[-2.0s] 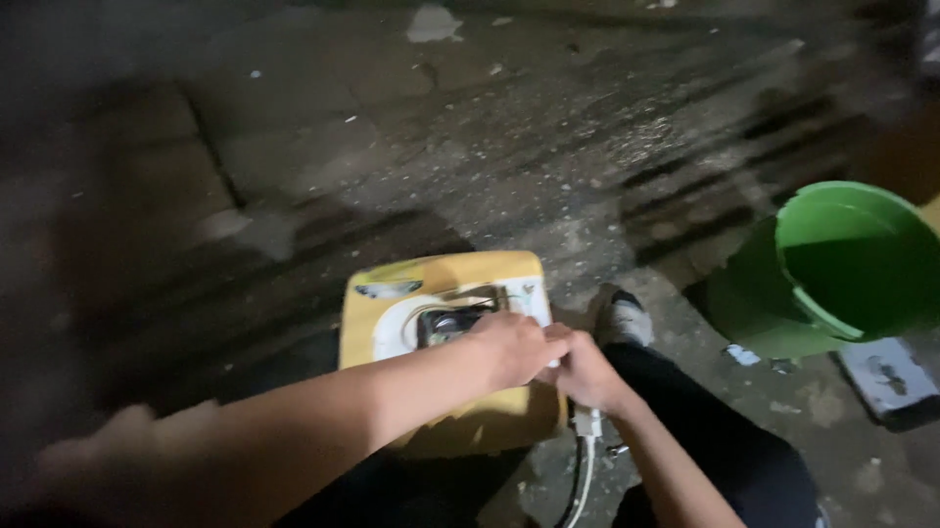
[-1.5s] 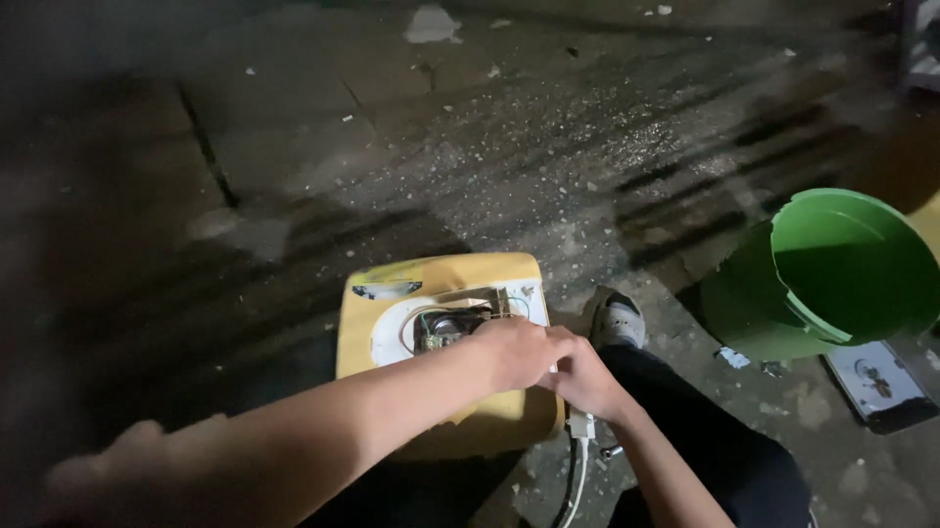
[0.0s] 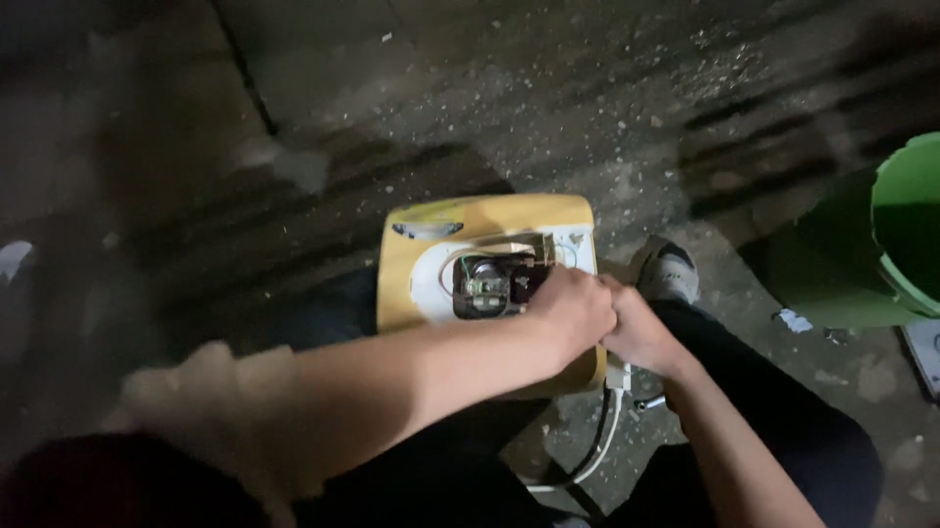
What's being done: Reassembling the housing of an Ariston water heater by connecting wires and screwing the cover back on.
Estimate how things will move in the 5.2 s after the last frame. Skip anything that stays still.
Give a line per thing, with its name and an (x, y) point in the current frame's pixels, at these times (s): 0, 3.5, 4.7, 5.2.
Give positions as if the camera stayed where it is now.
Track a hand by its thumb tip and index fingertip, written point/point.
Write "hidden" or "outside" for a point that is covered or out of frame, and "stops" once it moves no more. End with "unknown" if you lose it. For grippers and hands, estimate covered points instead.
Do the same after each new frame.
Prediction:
left hand: (586, 302)/(578, 312) (568, 328)/(562, 343) (577, 284)/(572, 283) (575, 311)/(567, 295)
right hand: (582, 327)/(582, 315) (691, 487)/(708, 468) (754, 419)/(771, 381) (748, 495)/(785, 465)

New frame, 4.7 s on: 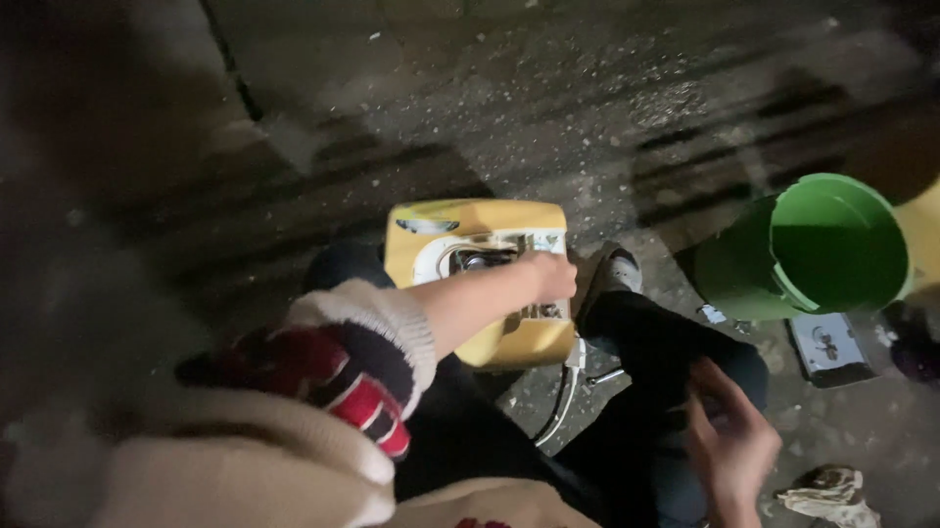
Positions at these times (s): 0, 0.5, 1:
left hand: (553, 286)/(547, 286) (550, 309)/(544, 295) (566, 308)/(560, 304)
right hand: (689, 393)/(702, 365) (682, 453)/(709, 429) (687, 458)/(718, 435)

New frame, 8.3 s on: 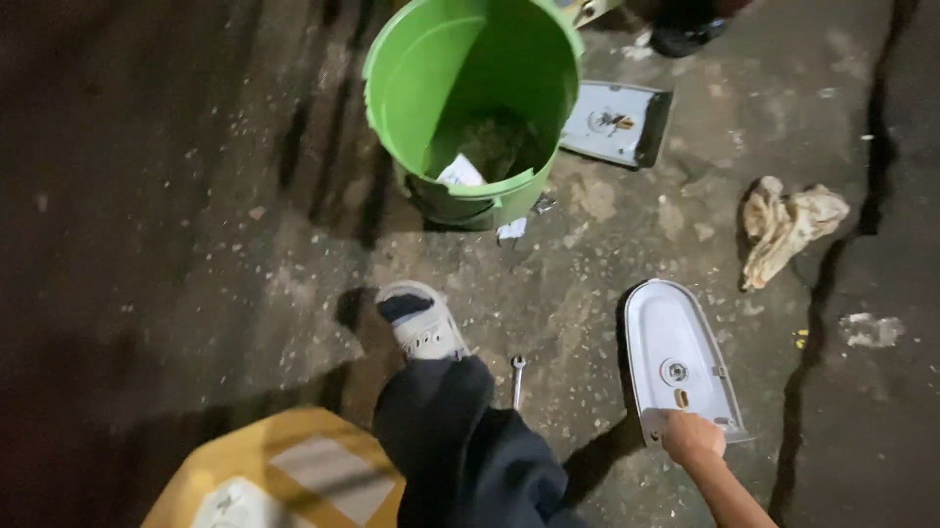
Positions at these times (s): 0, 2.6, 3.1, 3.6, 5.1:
beige heater cover with dial: (679, 367) hidden outside outside outside
left hand: (336, 477)/(378, 451) outside outside outside outside

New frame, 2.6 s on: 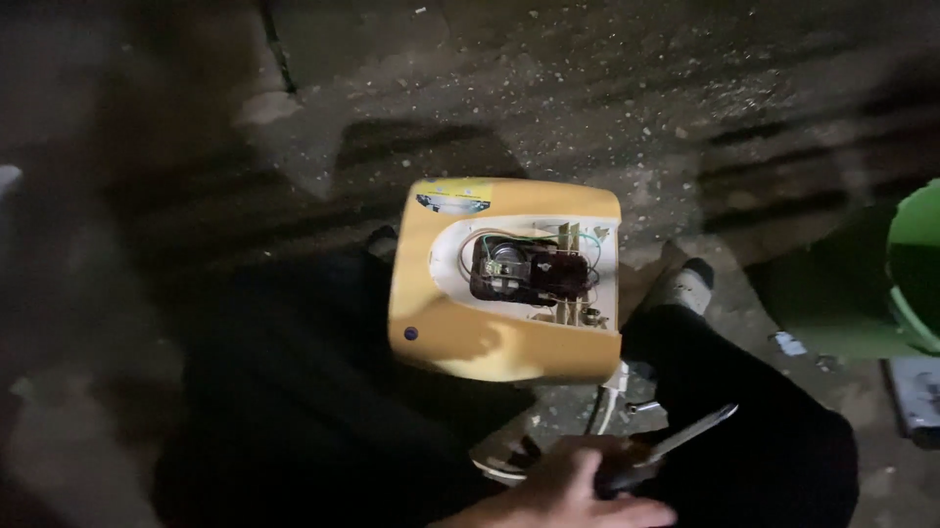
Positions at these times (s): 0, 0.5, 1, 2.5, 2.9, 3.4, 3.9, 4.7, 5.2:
black-handled screwdriver: (651, 455) (471, 315) (436, 254) (453, 251) (543, 257) stops
beige heater cover with dial: hidden (666, 403) (548, 287) (537, 278) stops
left hand: (652, 517)/(650, 472) (487, 371)/(493, 350) (458, 281)/(454, 276) (491, 271)/(451, 238) (550, 300)/(526, 266) (551, 304)/(530, 259) stops

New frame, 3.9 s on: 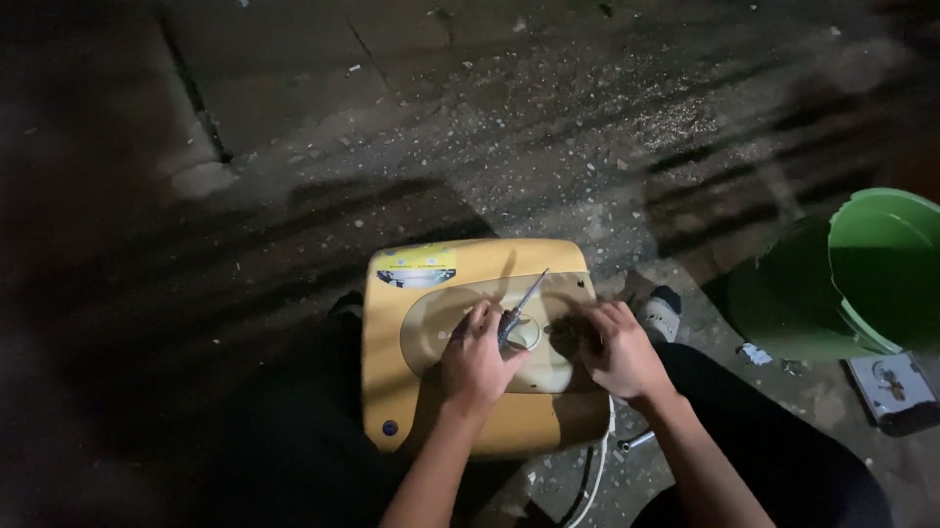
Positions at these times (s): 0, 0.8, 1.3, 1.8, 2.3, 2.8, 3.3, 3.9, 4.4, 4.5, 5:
beige heater cover with dial: (499, 333) (504, 332) (504, 334) (500, 332) (504, 328) (507, 334) (509, 328) (506, 333) (505, 327) (505, 324) (517, 327)
left hand: (527, 360)/(500, 315) (525, 357)/(501, 313) (528, 360)/(503, 315) (524, 359)/(502, 317) (524, 355)/(499, 315) (525, 359)/(500, 322) (526, 355)/(501, 318) (527, 357)/(502, 316) (526, 353)/(501, 314) (526, 353)/(500, 313) (521, 364)/(506, 335)
right hand: (587, 359)/(580, 320) (574, 351)/(581, 341) (557, 351)/(564, 339) (563, 340)/(565, 335) (610, 391)/(609, 381) (604, 379)/(604, 373) (596, 383)/(602, 373) (574, 350)/(569, 336) (571, 356)/(574, 346) (576, 357)/(580, 346) (598, 369)/(607, 352)

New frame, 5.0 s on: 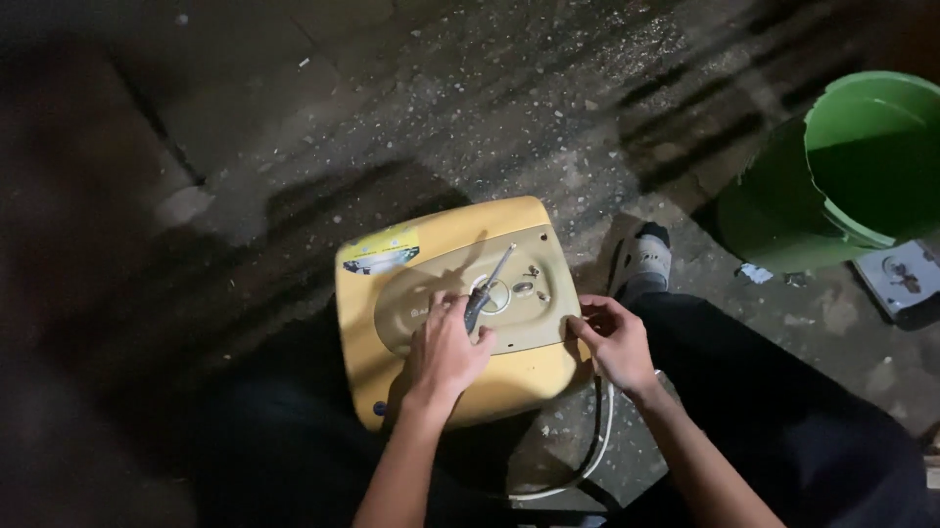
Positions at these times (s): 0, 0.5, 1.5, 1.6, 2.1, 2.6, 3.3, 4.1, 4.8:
black-handled screwdriver: (485, 290) (556, 332) (586, 331) (588, 328) (594, 332) (592, 333) hidden hidden hidden
left hand: (486, 332)/(471, 307) (546, 358)/(545, 339) (570, 342)/(576, 325) (572, 345)/(579, 326) (571, 350)/(577, 344) (567, 354)/(577, 345) (615, 304)/(625, 307) (613, 291)/(611, 285) (598, 302)/(606, 297)
right hand: (569, 323)/(579, 305) (584, 325)/(585, 301) (579, 333)/(580, 307) (579, 334)/(582, 307) (578, 335)/(582, 308) (578, 337)/(584, 309) (599, 331)/(590, 326) (588, 327)/(580, 309) (578, 336)/(572, 314)

